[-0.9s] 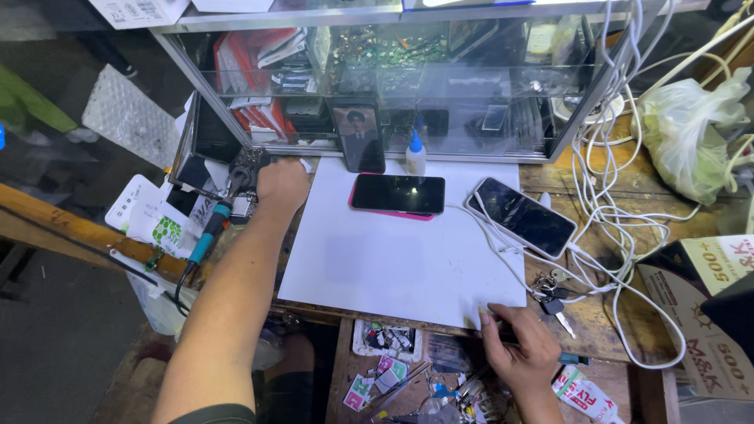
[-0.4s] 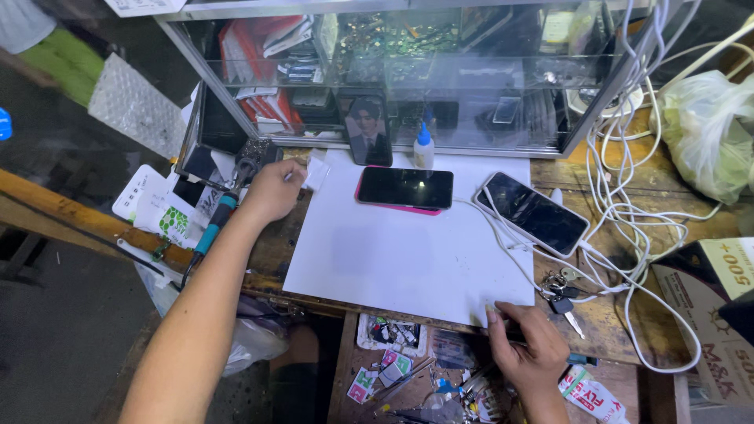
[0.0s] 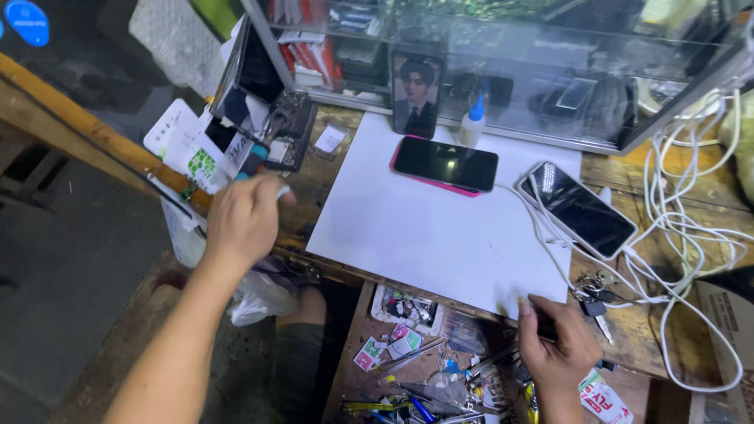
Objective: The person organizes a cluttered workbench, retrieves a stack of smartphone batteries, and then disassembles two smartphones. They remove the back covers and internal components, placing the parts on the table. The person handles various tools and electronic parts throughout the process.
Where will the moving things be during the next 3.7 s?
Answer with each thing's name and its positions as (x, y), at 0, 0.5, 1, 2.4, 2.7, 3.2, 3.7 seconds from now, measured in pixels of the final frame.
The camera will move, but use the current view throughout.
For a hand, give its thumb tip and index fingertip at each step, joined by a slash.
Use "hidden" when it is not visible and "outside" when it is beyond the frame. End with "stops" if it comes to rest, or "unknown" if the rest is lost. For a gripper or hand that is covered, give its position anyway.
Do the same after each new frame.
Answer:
small white paper scrap: (283, 191) (210, 286) (197, 261) hidden hidden hidden hidden
translucent plastic trash bag: (250, 289) (250, 289) (216, 266) (226, 296) (218, 298) (225, 299) (218, 287)
left hand: (272, 181)/(286, 197) (215, 290)/(208, 281) (203, 265)/(190, 265) (172, 210)/(163, 215) (165, 206)/(161, 210) (170, 191)/(170, 197) (163, 222)/(144, 225)
right hand: (528, 303)/(537, 299) (530, 306)/(536, 309) (531, 299)/(538, 298) (534, 303)/(539, 306) (534, 306)/(539, 308) (531, 307)/(538, 306) (523, 321)/(533, 311)

